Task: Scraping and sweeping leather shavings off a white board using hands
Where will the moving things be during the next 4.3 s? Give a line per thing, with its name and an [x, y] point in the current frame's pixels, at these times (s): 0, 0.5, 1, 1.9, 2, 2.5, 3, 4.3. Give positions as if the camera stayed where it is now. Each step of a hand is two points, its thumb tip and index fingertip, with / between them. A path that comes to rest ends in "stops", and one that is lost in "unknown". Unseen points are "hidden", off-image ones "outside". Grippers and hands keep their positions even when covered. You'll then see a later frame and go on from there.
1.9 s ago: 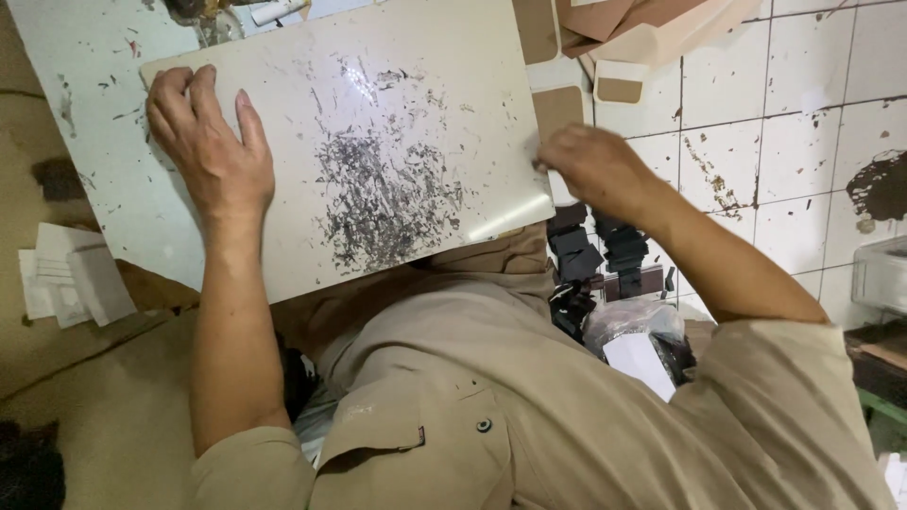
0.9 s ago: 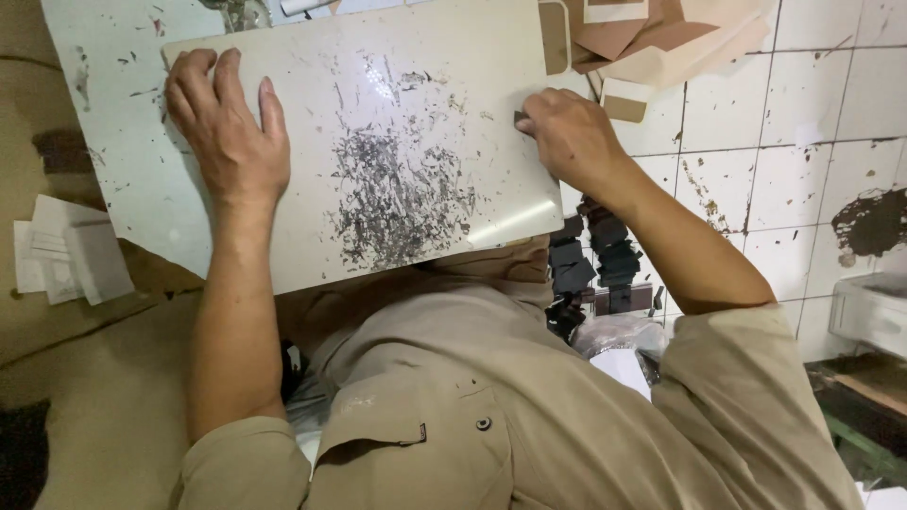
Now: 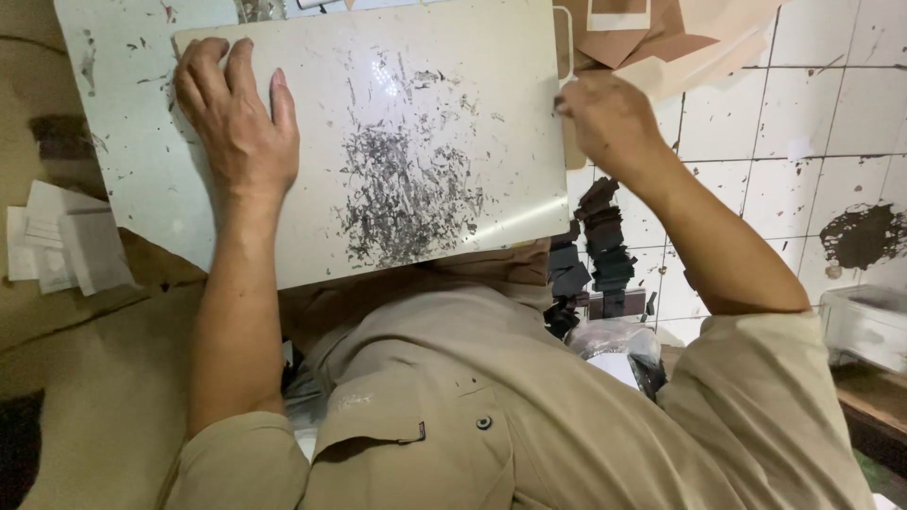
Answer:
small dark rubbing lump: [560, 103] [537, 96] [552, 77] [502, 103] [498, 108] [498, 111] [516, 59] [510, 101]
right hand: [554, 111]/[547, 137] [543, 102]/[542, 111] [595, 68]/[569, 72] [530, 86]/[529, 103] [535, 104]/[523, 119] [518, 109]/[508, 119] [506, 68]/[517, 96] [505, 90]/[519, 103]

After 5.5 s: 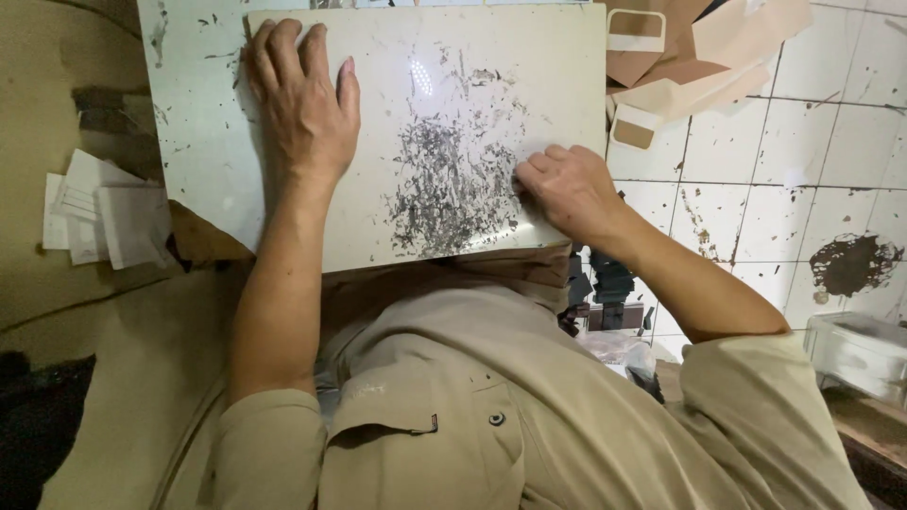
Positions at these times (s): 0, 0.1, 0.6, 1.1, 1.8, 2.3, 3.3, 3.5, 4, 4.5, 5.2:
small dark rubbing lump: [519, 183] [561, 143] [538, 202] [550, 176] [555, 123] [543, 111] [493, 73] [534, 36] [495, 5] [446, 40] [429, 9]
left hand: [349, 61]/[316, 30] [349, 60]/[317, 30] [350, 58]/[316, 27] [348, 59]/[316, 29] [349, 60]/[316, 30] [349, 61]/[315, 26] [353, 63]/[316, 25] [352, 66]/[316, 26] [350, 66]/[315, 28] [336, 67]/[318, 29] [328, 71]/[318, 29]
right hand: [539, 164]/[543, 182] [558, 142]/[568, 161] [548, 189]/[559, 203] [566, 162]/[564, 177] [554, 119]/[563, 144] [550, 103]/[556, 134] [495, 61]/[511, 82] [524, 35]/[539, 53] [490, 6]/[496, 24] [453, 20]/[467, 39] [450, 12]/[462, 29]

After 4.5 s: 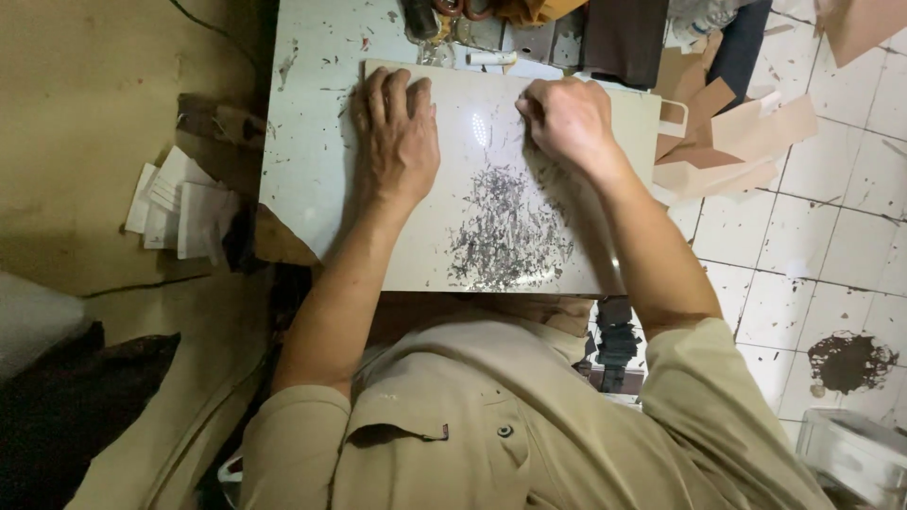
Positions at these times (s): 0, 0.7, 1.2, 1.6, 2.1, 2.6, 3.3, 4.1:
small dark rubbing lump: [523, 105] [512, 78] [521, 123] [538, 89] [539, 86] [496, 107] [509, 76] [531, 76]
right hand: [533, 90]/[540, 107] [530, 83]/[537, 98] [531, 106]/[536, 133] [553, 94]/[548, 104] [560, 96]/[550, 109] [537, 108]/[505, 108] [511, 79]/[530, 101] [546, 98]/[541, 106]

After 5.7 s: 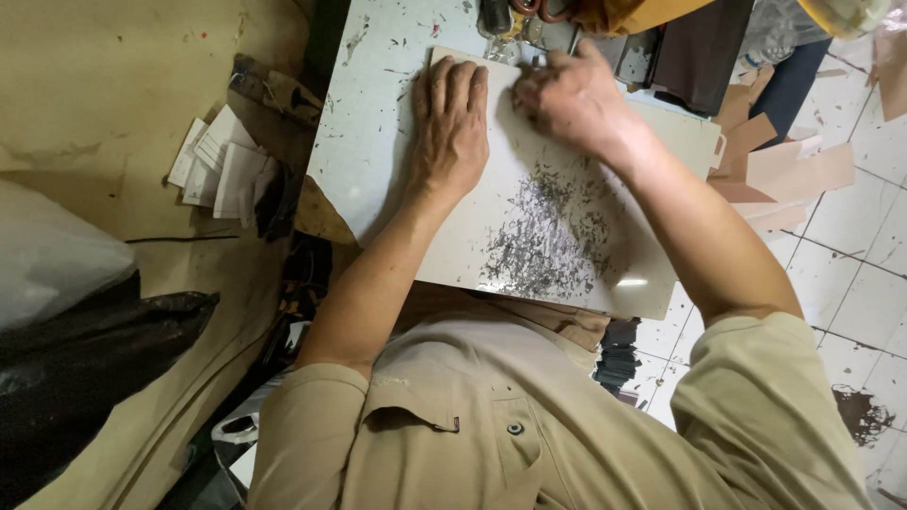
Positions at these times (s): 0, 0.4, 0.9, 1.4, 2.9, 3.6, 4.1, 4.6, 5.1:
small dark rubbing lump: [522, 95] [545, 67] [548, 71] [537, 70] [513, 125] [550, 114] [544, 131] [597, 93] [579, 96]
right hand: [556, 83]/[559, 99] [555, 74]/[566, 87] [570, 57]/[570, 88] [549, 73]/[554, 72] [522, 122]/[530, 129] [582, 112]/[576, 117] [577, 104]/[568, 142] [590, 88]/[592, 103] [580, 95]/[570, 115]

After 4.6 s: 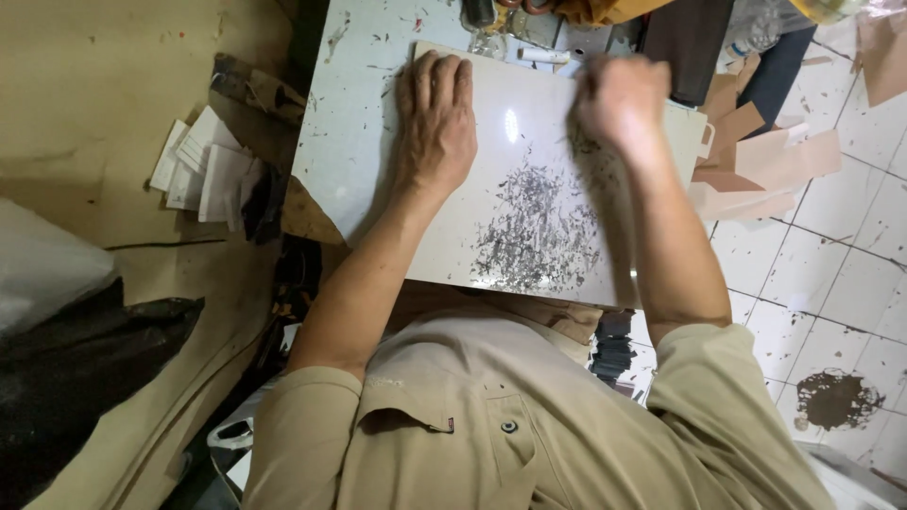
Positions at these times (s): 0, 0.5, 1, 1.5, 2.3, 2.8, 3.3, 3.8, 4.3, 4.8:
small dark rubbing lump: [584, 88] [566, 91] [498, 96] [469, 94] [569, 131] [601, 99] [596, 104] [577, 154] [610, 143] [593, 135]
left hand: [460, 104]/[464, 60] [460, 104]/[465, 61] [453, 93]/[458, 57] [428, 78]/[423, 44] [470, 88]/[458, 55] [476, 90]/[459, 54] [478, 89]/[459, 53] stops
right hand: [577, 83]/[579, 98] [567, 91]/[557, 111] [532, 89]/[536, 117] [480, 89]/[487, 109] [608, 119]/[576, 134] [620, 110]/[611, 118] [618, 109]/[596, 122] [621, 139]/[606, 153] [611, 130]/[626, 152] [602, 132]/[611, 146]

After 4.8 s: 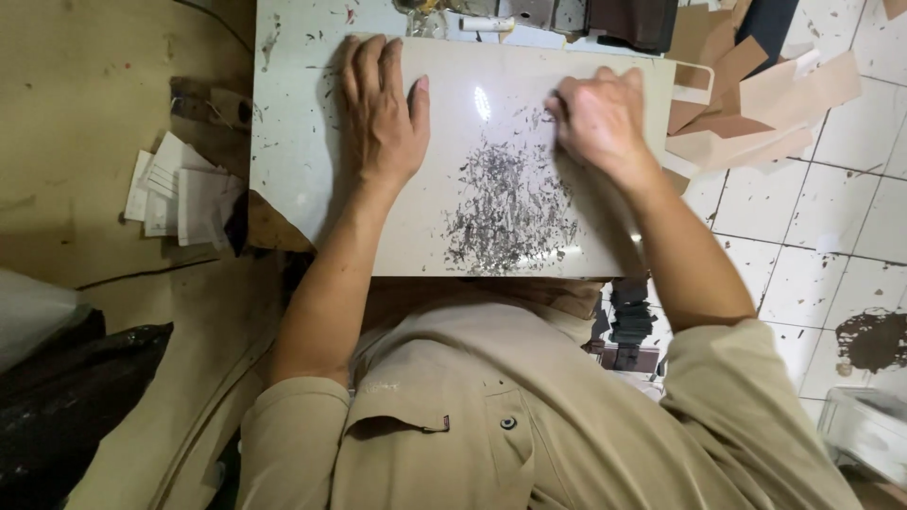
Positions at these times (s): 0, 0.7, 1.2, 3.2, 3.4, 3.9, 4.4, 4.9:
small dark rubbing lump: [553, 105] [540, 115] [527, 103] [509, 118] [497, 171] [573, 50] [568, 157] [592, 105]
left hand: [424, 78]/[395, 41] [428, 81]/[396, 44] [430, 79]/[398, 41] [430, 78]/[400, 39] [430, 80]/[398, 42] [432, 80]/[400, 42] [463, 105]/[445, 53] [569, 289]/[588, 269]
right hand: [562, 101]/[573, 114] [539, 112]/[539, 122] [556, 91]/[541, 105] [525, 117]/[523, 135] [514, 156]/[506, 187] [571, 70]/[564, 68] [570, 150]/[570, 170] [590, 105]/[600, 117]

